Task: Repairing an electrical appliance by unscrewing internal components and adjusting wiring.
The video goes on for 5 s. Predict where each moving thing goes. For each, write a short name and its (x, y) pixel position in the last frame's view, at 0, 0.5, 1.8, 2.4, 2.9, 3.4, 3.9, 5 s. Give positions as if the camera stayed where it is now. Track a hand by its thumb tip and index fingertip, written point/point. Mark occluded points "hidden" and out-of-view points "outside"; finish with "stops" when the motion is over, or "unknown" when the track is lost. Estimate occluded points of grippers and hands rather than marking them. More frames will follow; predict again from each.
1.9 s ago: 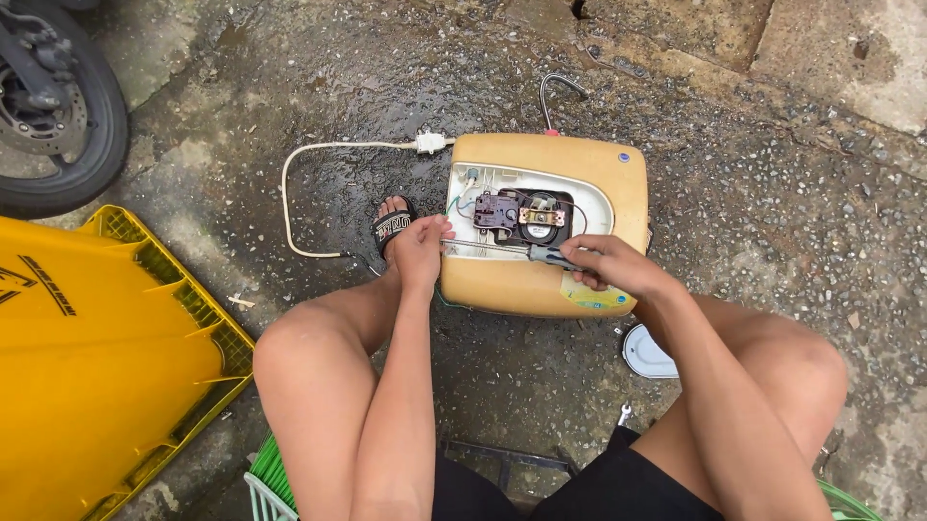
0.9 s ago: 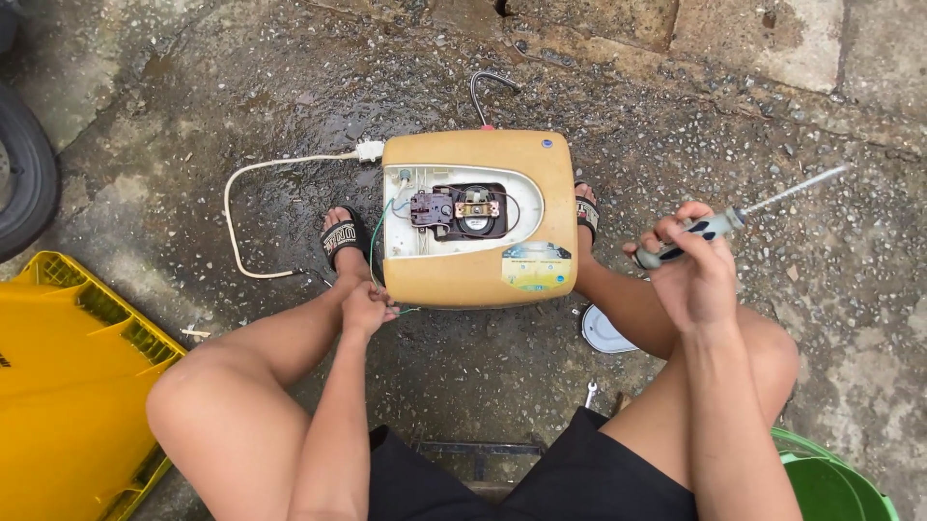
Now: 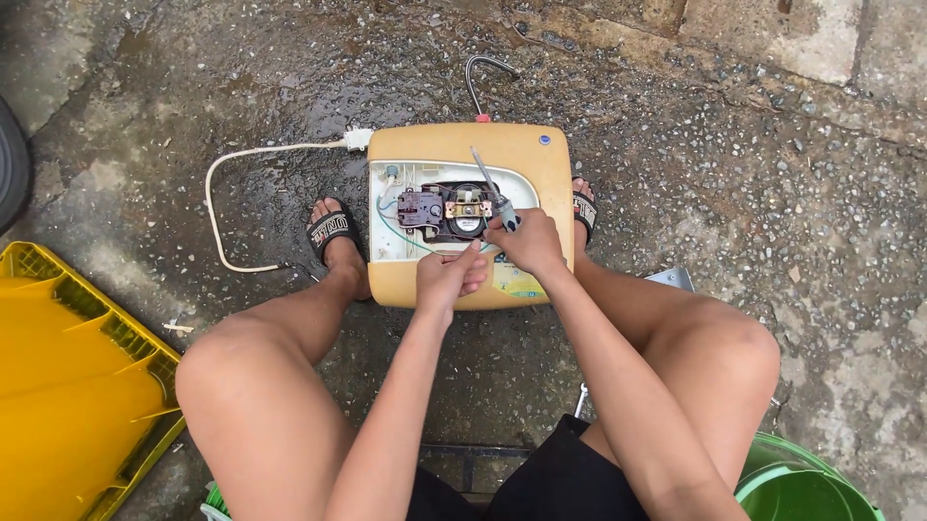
screwdriver with gray and black handle: (498, 201) (493, 198) (556, 162) (674, 383) (659, 361) (685, 313) (684, 312) (688, 283)
thin green wire: (416, 243) (406, 240) (408, 240) (412, 235) (422, 233) (428, 227) stops
left hand: (480, 241)/(471, 258) (492, 242)/(486, 237) (498, 233)/(495, 236) (486, 238)/(480, 238) (479, 232)/(476, 237) (483, 228)/(480, 240) (493, 224)/(489, 234) (497, 220)/(492, 231)
right hand: (490, 235)/(494, 226) (500, 224)/(504, 215) (535, 190)/(535, 181) (670, 382)/(667, 383) (656, 360)/(648, 363) (668, 309)/(673, 309) (673, 308)/(675, 310) (685, 285)/(686, 283)

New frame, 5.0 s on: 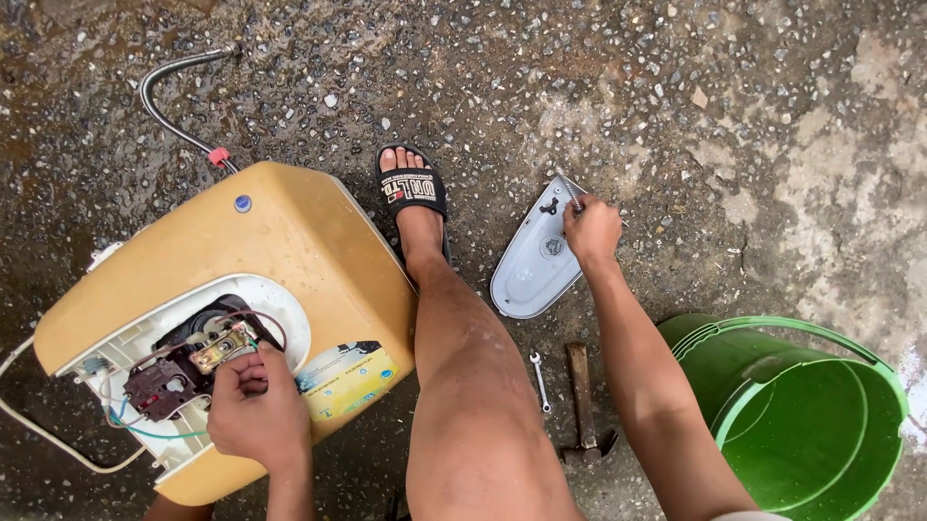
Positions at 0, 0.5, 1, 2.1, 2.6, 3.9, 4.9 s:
screwdriver with gray and black handle: (575, 203) (666, 405) outside outside outside outside outside
thin green wire: (159, 434) (129, 481) outside stops
left hand: (262, 347)/(265, 364) (230, 396)/(198, 397) outside outside outside outside outside
right hand: (572, 208)/(573, 202) (623, 378)/(624, 365) outside outside outside outside outside

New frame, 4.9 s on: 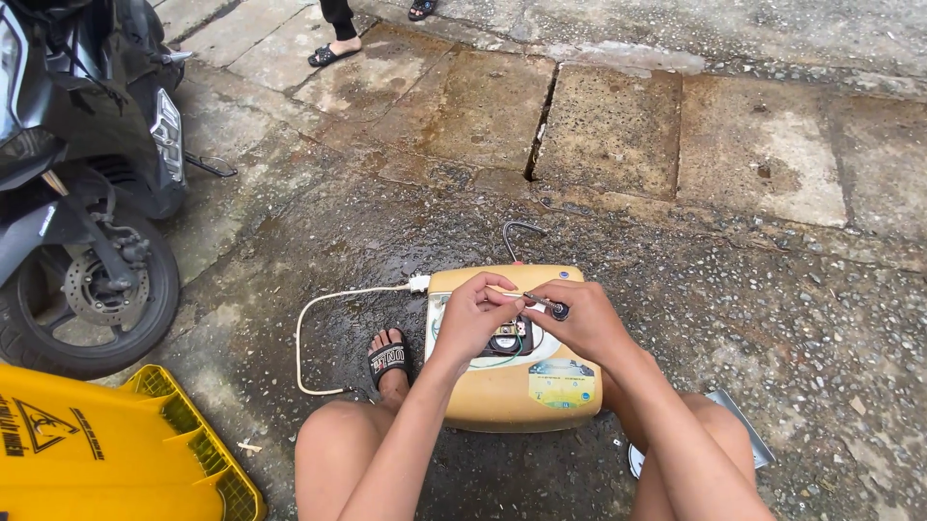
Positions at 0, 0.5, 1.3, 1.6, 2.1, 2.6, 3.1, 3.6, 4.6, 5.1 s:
screwdriver with gray and black handle: (550, 307) (558, 308) (560, 305) (561, 299) (549, 305) (535, 323) (529, 325) (525, 327) (530, 327) (564, 297)
thin green wire: (487, 366) (487, 366) (487, 366) (487, 366) (454, 353) stops
left hand: (523, 307)/(515, 288) (532, 307)/(511, 294) (533, 304)/(516, 295) (520, 323)/(510, 317) (526, 352)/(522, 346) (526, 349)/(524, 357) (524, 349)/(525, 356) (525, 348)/(523, 356) (522, 334)/(522, 332) (522, 334)/(524, 329)
right hand: (532, 312)/(524, 303) (541, 312)/(532, 303) (543, 310)/(537, 300) (549, 306)/(544, 297) (546, 312)/(543, 305) (534, 330)/(532, 323) (531, 330)/(528, 326) (529, 331)/(527, 329) (535, 335)/(528, 329) (567, 311)/(559, 294)

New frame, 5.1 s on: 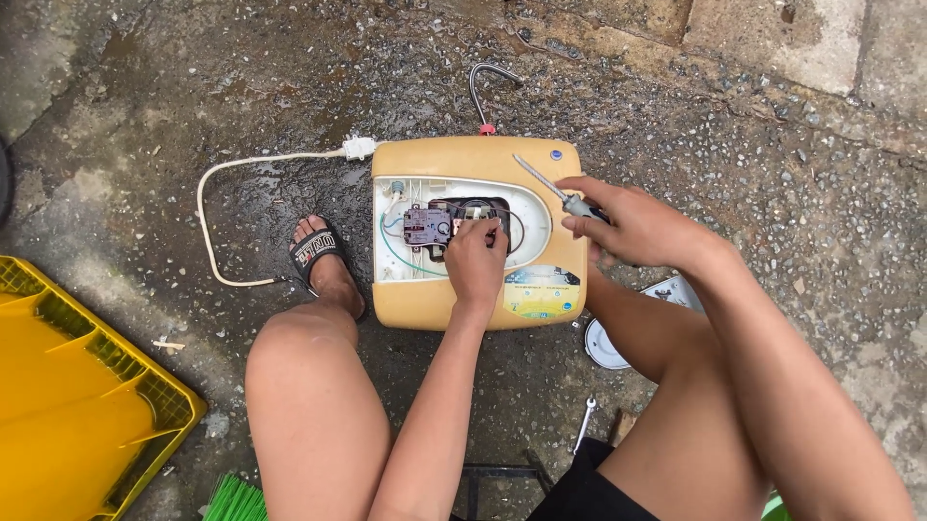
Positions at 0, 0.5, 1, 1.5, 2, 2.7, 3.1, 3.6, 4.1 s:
screwdriver with gray and black handle: (569, 203) (558, 225) (559, 222) (525, 217) (517, 214) (513, 217) (511, 217) (517, 208) (513, 205)
left hand: (497, 232)/(499, 226) (497, 233)/(497, 227) (498, 235)/(497, 226) (499, 233)/(499, 224) (498, 233)/(498, 226) (502, 231)/(499, 225) (502, 231)/(498, 225) (502, 253)/(485, 249) (496, 250)/(493, 252)
right hand: (575, 225)/(560, 195) (572, 234)/(562, 217) (578, 230)/(562, 214) (557, 224)/(542, 216) (544, 213)/(533, 203) (545, 228)/(527, 203) (529, 223)/(526, 201) (529, 219)/(530, 195) (516, 211)/(541, 190)

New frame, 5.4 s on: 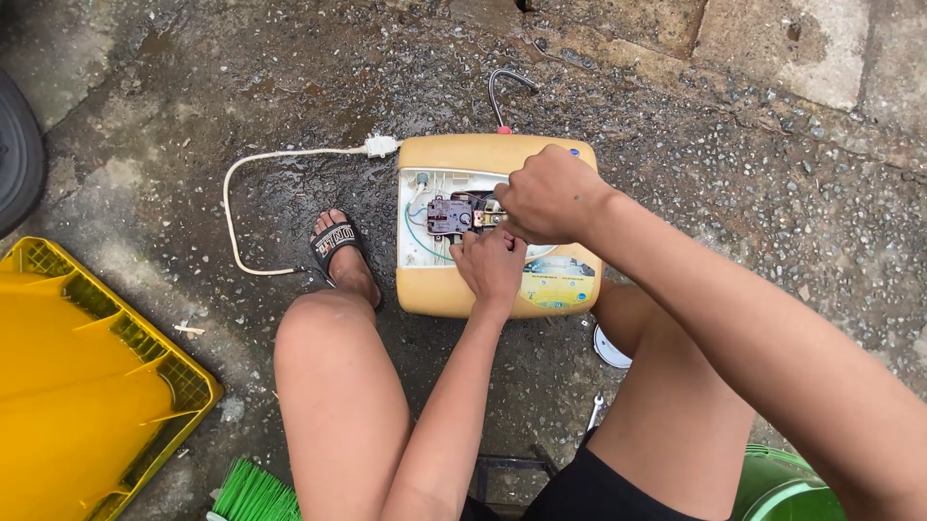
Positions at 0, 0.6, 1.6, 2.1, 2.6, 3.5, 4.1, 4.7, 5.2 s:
screwdriver with gray and black handle: hidden (522, 205) (526, 207) hidden hidden (519, 210) (526, 213) (532, 216) (545, 207)
left hand: (516, 240)/(512, 246) (515, 240)/(511, 244) (515, 241)/(511, 245) (514, 239)/(511, 245) (520, 233)/(508, 228) (519, 227)/(514, 221) stops
right hand: (512, 224)/(524, 202) (545, 213)/(534, 192) (531, 219)/(538, 171) (529, 189)/(539, 180) (529, 169)/(541, 170) (548, 204)/(543, 201) (542, 205)/(536, 214) (572, 211)/(560, 210) (579, 211)/(556, 211)

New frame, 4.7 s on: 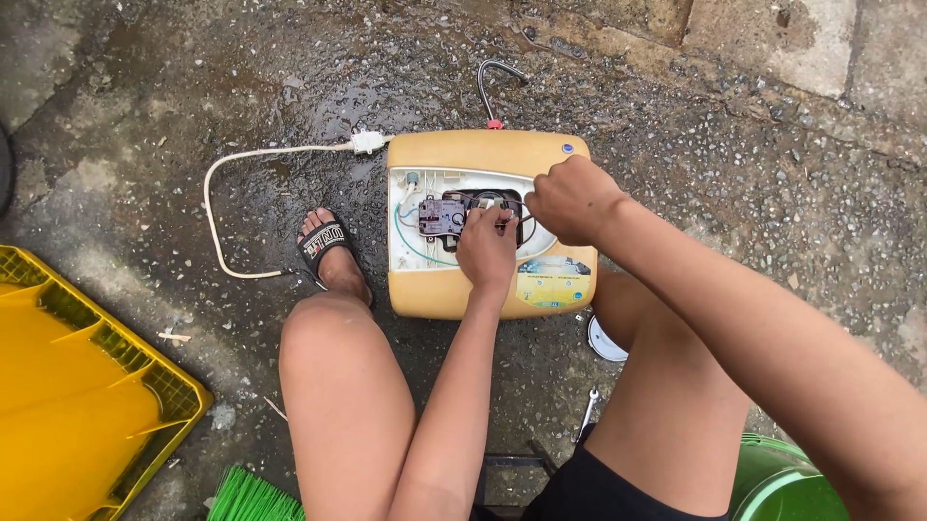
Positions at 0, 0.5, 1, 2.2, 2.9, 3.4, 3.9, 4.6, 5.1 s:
right hand: (568, 210)/(555, 209) (576, 212)/(552, 211) (564, 217)/(541, 214) (562, 212)/(539, 212) (528, 205)/(539, 216) (529, 183)/(537, 173) (538, 206)/(535, 191) (529, 192)/(544, 183) (527, 200)/(547, 182)

